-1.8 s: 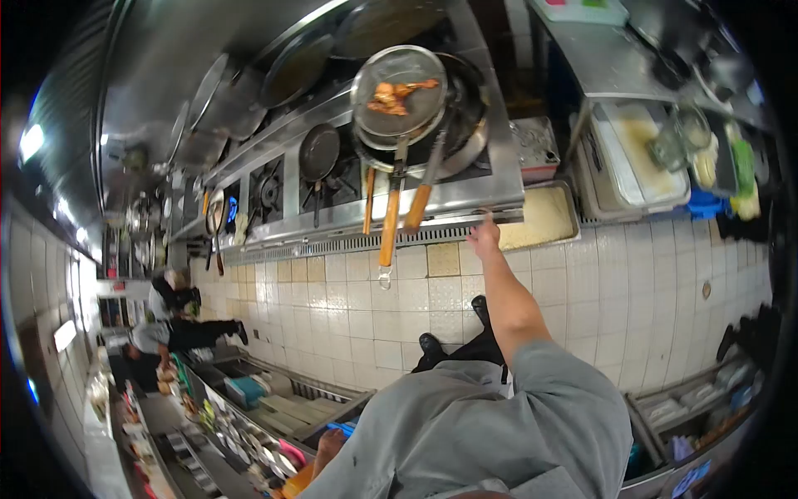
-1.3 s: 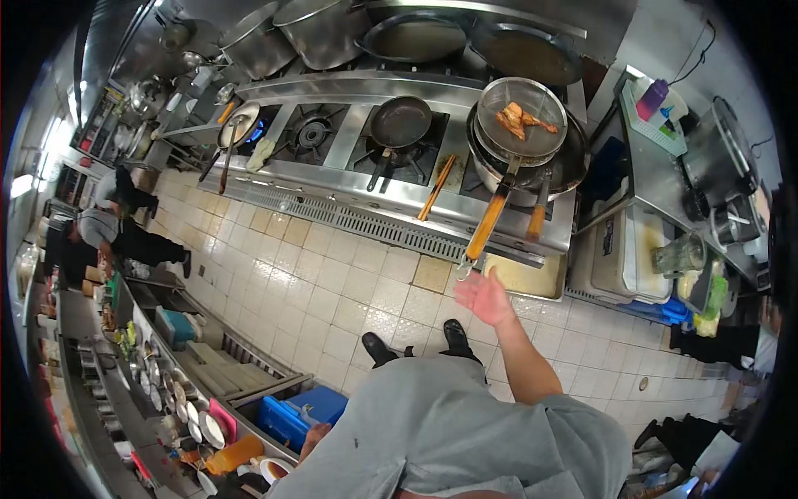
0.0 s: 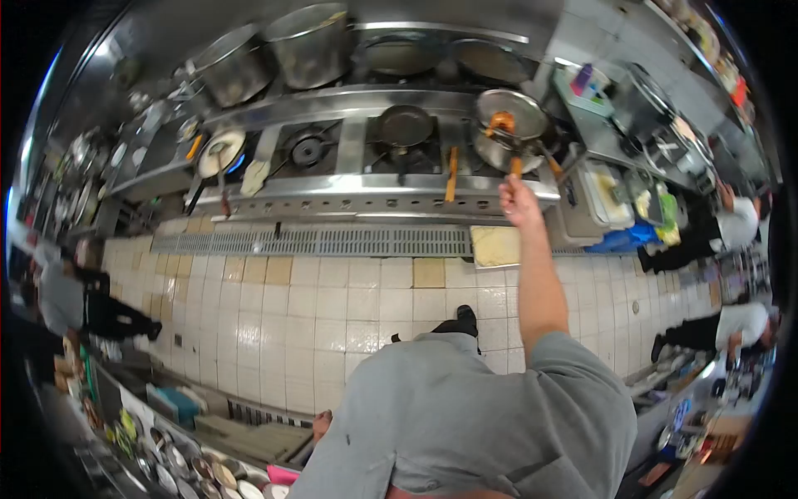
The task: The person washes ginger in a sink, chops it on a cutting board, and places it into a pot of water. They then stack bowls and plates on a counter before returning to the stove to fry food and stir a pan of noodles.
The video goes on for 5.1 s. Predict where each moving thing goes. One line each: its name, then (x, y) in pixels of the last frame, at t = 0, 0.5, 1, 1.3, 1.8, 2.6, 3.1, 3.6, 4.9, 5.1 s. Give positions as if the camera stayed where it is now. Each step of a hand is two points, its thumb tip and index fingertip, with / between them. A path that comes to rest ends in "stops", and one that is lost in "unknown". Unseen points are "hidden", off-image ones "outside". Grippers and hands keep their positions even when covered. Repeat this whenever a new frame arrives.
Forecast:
long steel ladle with wooden handle: (222, 178) (222, 178) (222, 178) (218, 163) (194, 167) (168, 170) (158, 158) (156, 146) stops
left hand: (333, 409)/(332, 412) (316, 405)/(319, 407) (247, 365)/(250, 366) (249, 370)/(251, 373) (147, 294)/(149, 297) (139, 192)/(141, 191) (162, 117)/(164, 112) (173, 134)/(176, 135) (166, 156)/(168, 155) (167, 161)/(168, 160)
right hand: (514, 171)/(508, 179) (474, 168)/(482, 159) (216, 185)/(231, 179) (220, 180)/(224, 174) (193, 165)/(192, 171) (162, 186)/(164, 188) (151, 166)/(157, 168) (150, 158)/(153, 161) stops

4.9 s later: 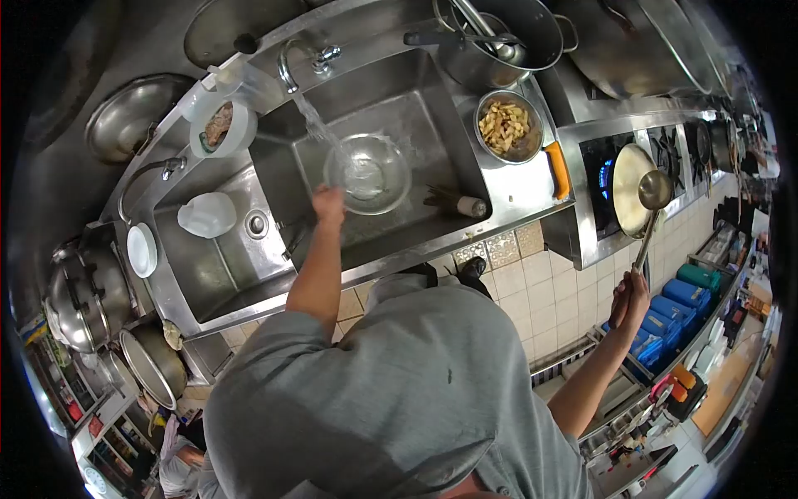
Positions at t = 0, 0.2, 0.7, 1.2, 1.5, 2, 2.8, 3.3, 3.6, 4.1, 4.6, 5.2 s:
long steel ladle with wooden handle: (643, 247) (645, 250) (655, 268) (675, 298) (688, 305) (681, 279) (681, 310) (685, 330) (663, 340) (505, 267) (413, 213) (476, 236)
steel frying pan with black handle: (632, 192) (632, 192) (632, 192) (632, 192) (632, 192) (632, 195) (630, 200) (632, 238) (591, 259) (385, 268) (313, 234) (350, 193)
steel colander bowl: (367, 173) (334, 167) (379, 189) stops
left hand: (336, 183)/(331, 177) (330, 189)/(324, 185) (343, 141)/(339, 139) (515, 236)/(510, 232) (633, 281)/(626, 279) (646, 274)/(640, 278) (629, 284)/(623, 284) (616, 331)/(612, 330) (583, 366)/(576, 366) (431, 379)/(422, 383) (351, 334)/(347, 339) (364, 282)/(360, 289)
right hand: (636, 266)/(630, 271) (635, 269)/(631, 274) (641, 280)/(637, 281) (667, 309)/(660, 300) (673, 317)/(669, 312) (668, 295)/(670, 285) (672, 320)/(667, 311) (672, 349)/(673, 337) (656, 359)/(655, 344) (510, 277)/(506, 274) (424, 224)/(425, 219) (497, 267)/(496, 257)

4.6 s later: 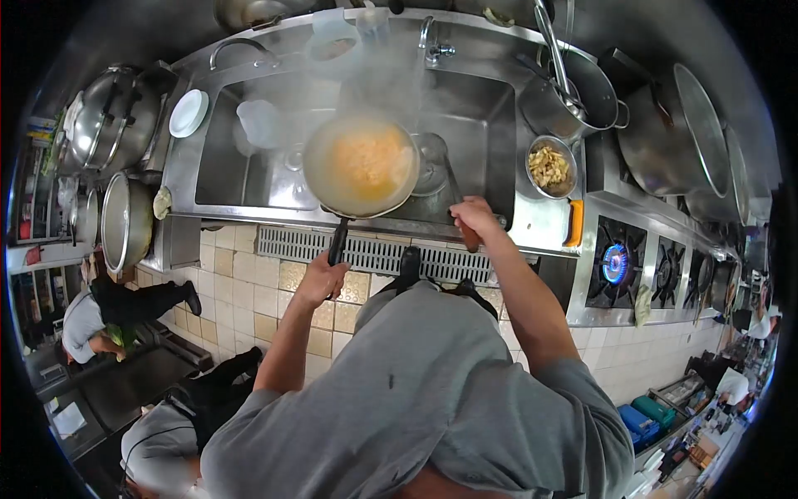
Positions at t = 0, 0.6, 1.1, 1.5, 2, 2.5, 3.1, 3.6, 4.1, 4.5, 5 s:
long steel ladle with wooden handle: (453, 190) (500, 215) (529, 230) (513, 199) (467, 179) (456, 207) (574, 316) (605, 413) (613, 411) (610, 422) (713, 350)
steel frying pan with black handle: (360, 167) (405, 157) (413, 150) (421, 128) (426, 121) (439, 135) (428, 120) (443, 204) (631, 283) (629, 268) (628, 269)
left hand: (347, 261)/(341, 264) (381, 227)/(375, 231) (377, 208)/(367, 202) (428, 212)/(419, 211) (420, 208)/(413, 205) (423, 212)/(416, 209) (404, 196)/(405, 199) (408, 308)/(397, 299) (595, 347)/(589, 348) (605, 329)/(596, 332) (608, 194)/(610, 176)
right hand: (455, 205)/(457, 204) (507, 254)/(508, 248) (533, 273)/(539, 255) (512, 225)/(513, 229) (466, 203)/(472, 204) (456, 213)/(456, 222) (569, 368)/(583, 350) (578, 428)/(581, 429) (593, 420)/(594, 421) (600, 424)/(597, 425) (698, 363)/(699, 354)

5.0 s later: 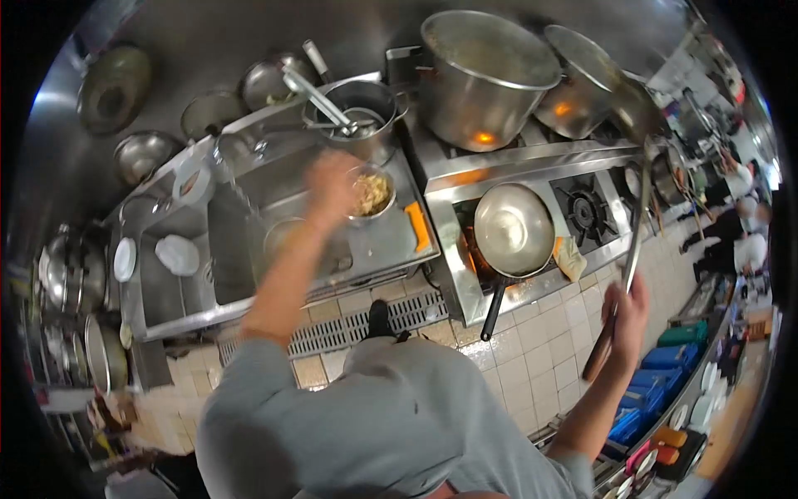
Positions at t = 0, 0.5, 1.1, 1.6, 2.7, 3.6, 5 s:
long steel ladle with wooden handle: (633, 243) (539, 68) (514, 65) (535, 58) (576, 293) (547, 87) (543, 296)
fine mesh strainer with wire handle: (325, 79) (325, 79) (320, 73) (303, 28) (510, 239) (508, 231) (495, 252)
left hand: (367, 185)/(363, 169) (286, 56)/(294, 46) (317, 47)/(316, 49) (236, 71)/(233, 71) (490, 279)/(496, 279) (468, 276)/(475, 279) (471, 282)/(477, 282)
right hand: (619, 274)/(617, 263) (538, 78)/(541, 85) (520, 55)/(522, 63) (543, 45)/(545, 51) (587, 299)/(572, 296) (547, 80)/(550, 86) (542, 317)/(537, 311)

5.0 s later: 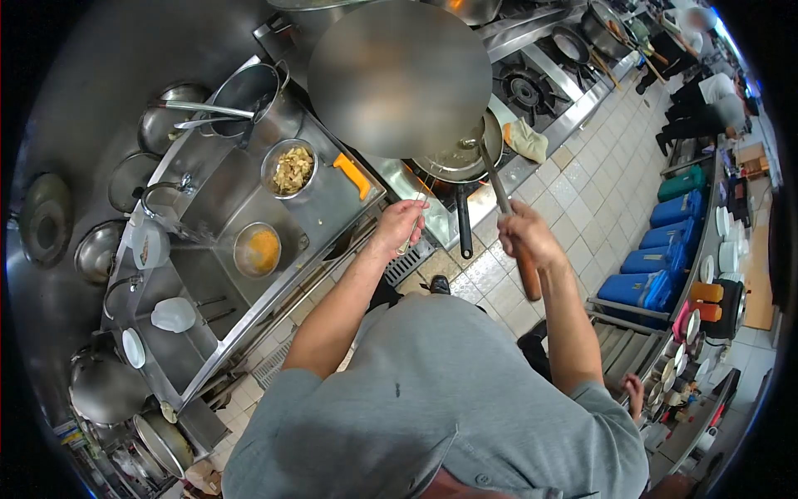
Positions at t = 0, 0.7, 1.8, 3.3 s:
long steel ladle with wooden handle: (497, 190) outside outside (520, 199)
fine mesh strainer with wire handle: (436, 165) (430, 139) (433, 150) (447, 149)
right hand: (506, 213)/(499, 208) outside outside (497, 234)/(500, 225)

